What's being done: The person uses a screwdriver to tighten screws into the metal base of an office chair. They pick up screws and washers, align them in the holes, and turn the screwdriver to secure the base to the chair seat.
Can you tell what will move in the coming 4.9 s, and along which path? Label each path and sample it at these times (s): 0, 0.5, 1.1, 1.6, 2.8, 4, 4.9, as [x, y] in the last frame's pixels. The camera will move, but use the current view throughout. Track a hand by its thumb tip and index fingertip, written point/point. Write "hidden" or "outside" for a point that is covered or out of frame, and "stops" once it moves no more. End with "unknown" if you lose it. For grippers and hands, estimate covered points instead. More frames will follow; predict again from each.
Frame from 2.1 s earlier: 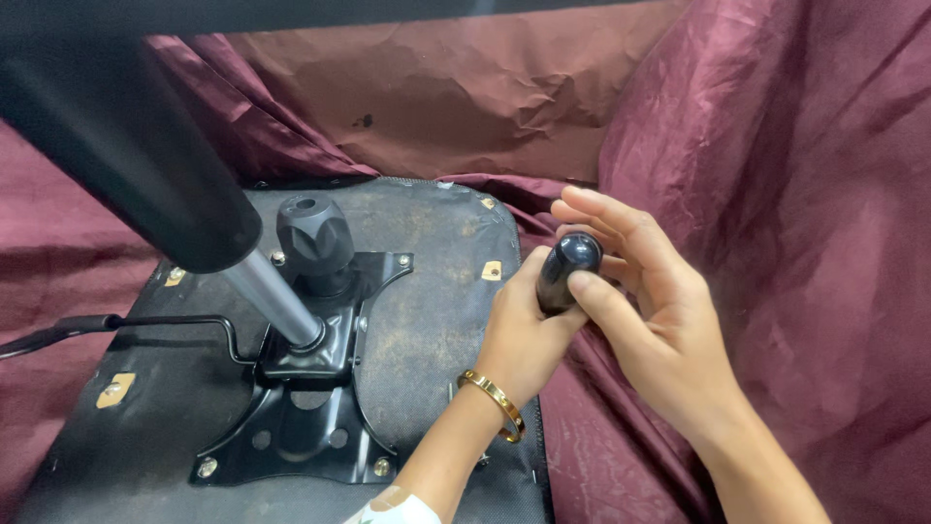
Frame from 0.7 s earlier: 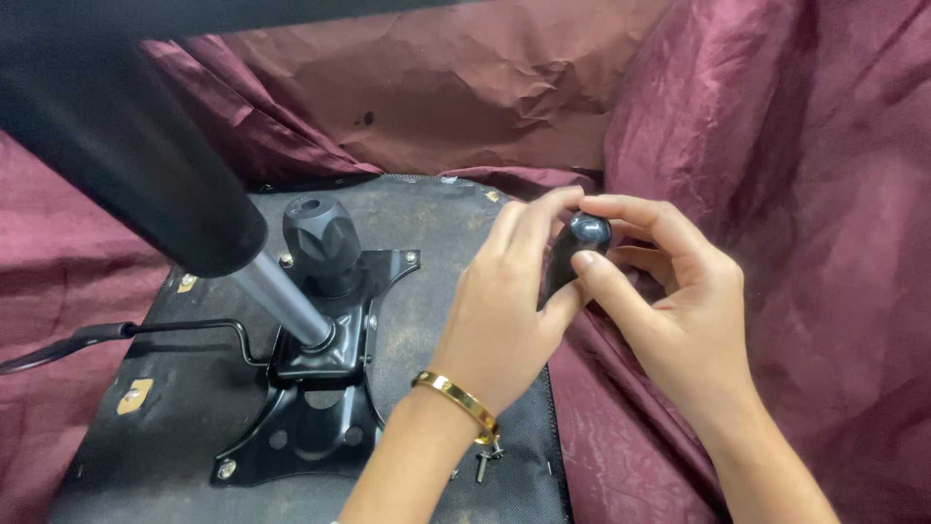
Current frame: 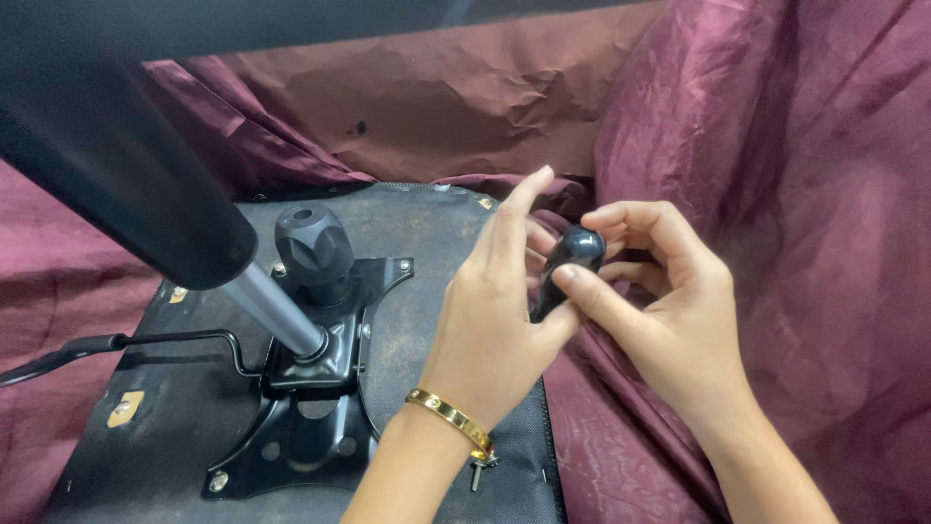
left hand: [579, 298]/[542, 176] [581, 302]/[551, 192] [574, 314]/[554, 200] [573, 306]/[554, 204] [566, 302]/[548, 209] [561, 319]/[559, 216] [561, 313]/[563, 221]
right hand: [567, 275]/[587, 220] [566, 283]/[602, 232] [551, 295]/[578, 230] [555, 296]/[577, 233] [563, 297]/[566, 230] [563, 304]/[567, 238] [555, 293]/[575, 238]

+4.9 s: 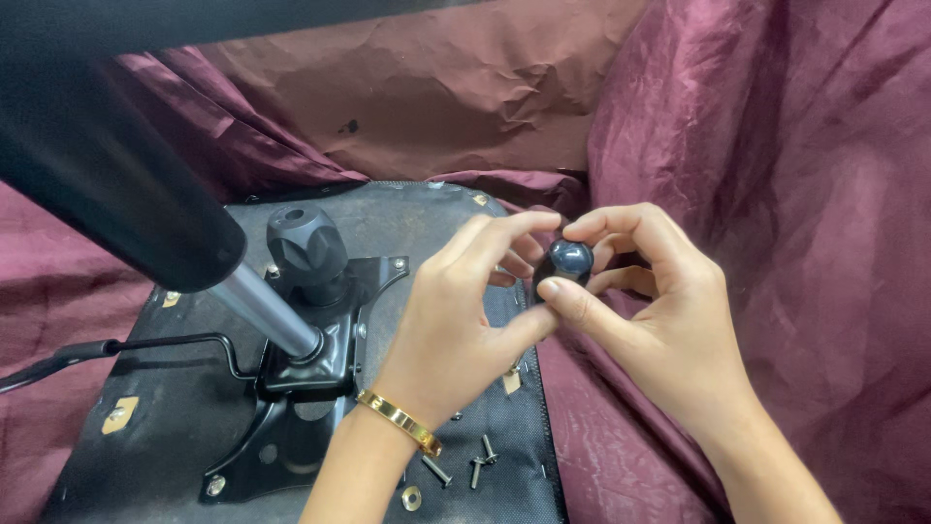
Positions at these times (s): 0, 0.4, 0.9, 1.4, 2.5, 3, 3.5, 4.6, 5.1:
black-handled screwdriver: [560, 275] [550, 272] [556, 265] [538, 267] [548, 272] [545, 270] [557, 273] [552, 279] [553, 280]
left hand: [556, 308]/[556, 214] [557, 303]/[552, 214] [557, 305]/[549, 236] [562, 304]/[551, 225] [567, 298]/[543, 202] [570, 302]/[533, 178] [578, 308]/[556, 192] [480, 250]/[502, 153] [477, 239]/[489, 146]
right hand: [549, 287]/[569, 232] [559, 281]/[567, 205] [558, 276]/[575, 213] [545, 279]/[559, 224] [570, 269]/[553, 223] [563, 269]/[551, 209] [566, 287]/[567, 217] [548, 269]/[572, 217] [551, 269]/[574, 219]

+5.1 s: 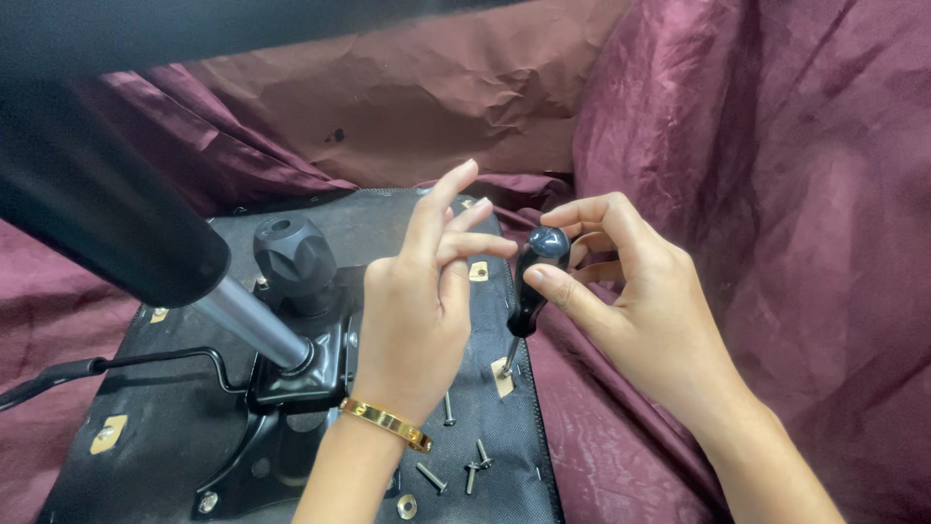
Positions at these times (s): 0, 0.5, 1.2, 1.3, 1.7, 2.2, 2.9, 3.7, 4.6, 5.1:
black-handled screwdriver: [532, 285] [530, 287] [530, 288] [530, 288] [532, 283] [529, 272] [522, 272] [517, 276] [503, 285] [506, 280]
left hand: [458, 248]/[465, 157] [459, 255]/[457, 162] [439, 249]/[441, 175] [443, 252]/[454, 184] [485, 278]/[511, 217] [534, 300]/[519, 239] [537, 295]/[498, 219] [542, 313]/[518, 246] [522, 314]/[505, 273] [544, 297]/[519, 258]
right hand: [530, 275]/[552, 226] [525, 279]/[544, 230] [524, 277]/[546, 231] [524, 277]/[546, 231] [525, 273]/[554, 227] [525, 280]/[510, 214] [523, 283]/[510, 213] [499, 287]/[519, 233] [477, 295]/[499, 237] [488, 295]/[506, 238]

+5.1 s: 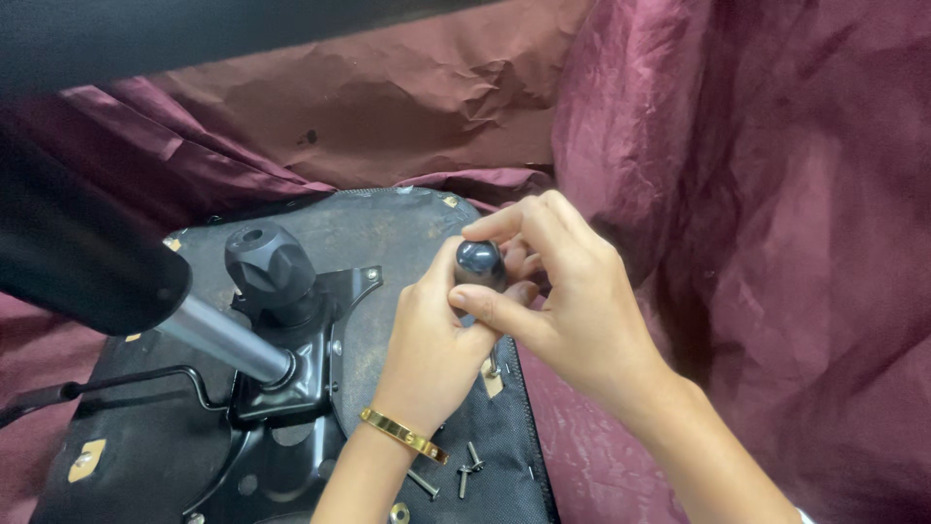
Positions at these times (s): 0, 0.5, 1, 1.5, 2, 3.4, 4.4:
left hand: [521, 293]/[494, 254] [526, 302]/[497, 248] [522, 306]/[491, 247] [521, 306]/[497, 249] [514, 309]/[499, 261] [511, 307]/[489, 273] [515, 293]/[487, 262]
right hand: [463, 295]/[478, 235] [480, 287]/[476, 233] [495, 300]/[460, 236] [497, 293]/[478, 223] [462, 290]/[477, 227] [470, 291]/[469, 211] [472, 290]/[455, 228]

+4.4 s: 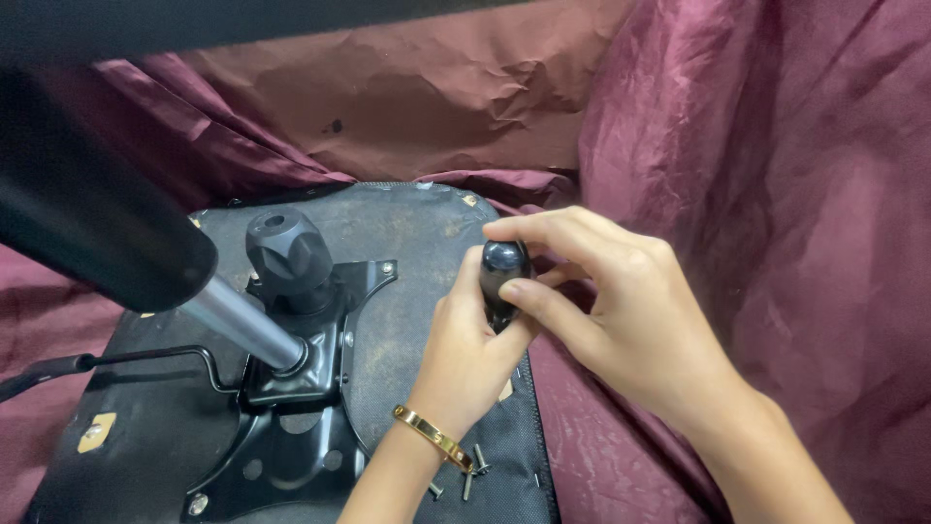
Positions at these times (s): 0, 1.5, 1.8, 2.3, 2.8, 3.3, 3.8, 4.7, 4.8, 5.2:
black-handled screwdriver: [503, 281] [535, 275] [516, 283] [540, 273] [539, 277] [533, 282] [527, 291] [528, 283] [536, 281] [530, 290]
left hand: [546, 295]/[518, 261] [557, 309]/[543, 268] [550, 293]/[516, 245] [554, 315]/[544, 269] [556, 314]/[542, 269] [559, 311]/[537, 259] [557, 304]/[529, 262] [561, 316]/[543, 267] [563, 319]/[547, 277] [568, 309]/[549, 263]
right hand: [507, 289]/[495, 225] [493, 266]/[552, 240] [522, 288]/[500, 227] [516, 279]/[526, 221] [495, 270]/[527, 238] [513, 289]/[513, 246] [555, 289]/[516, 237] [499, 284]/[525, 240] [505, 283]/[542, 243] [523, 308]/[514, 238]

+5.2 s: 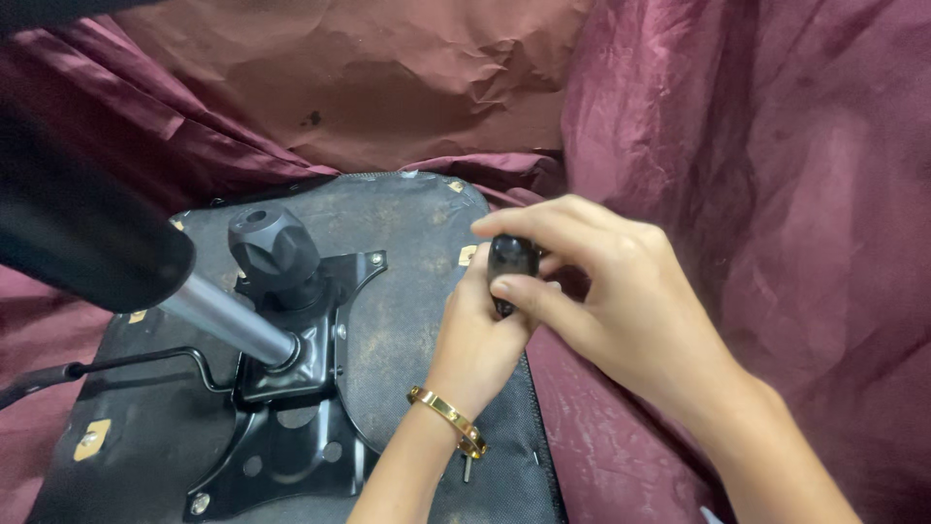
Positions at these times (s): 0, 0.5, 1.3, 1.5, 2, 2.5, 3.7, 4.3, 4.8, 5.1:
black-handled screwdriver: [509, 271] [504, 266] [486, 274] [484, 269] [516, 256] [521, 245] [519, 256] [474, 272] [477, 271] [483, 279]
left hand: [551, 288]/[530, 244] [546, 280]/[529, 248] [524, 296]/[518, 259] [531, 290]/[526, 242] [550, 274]/[535, 207] [542, 274]/[525, 236] [558, 273]/[548, 239] [520, 275]/[512, 244] [521, 292]/[504, 276] [520, 299]/[518, 246]
right hand: [499, 288]/[486, 218] [496, 285]/[465, 226] [461, 271]/[436, 220] [470, 278]/[439, 217] [497, 272]/[484, 220] [498, 246]/[513, 200] [494, 271]/[539, 220] [463, 282]/[460, 231] [436, 281]/[480, 243] [449, 296]/[500, 254]

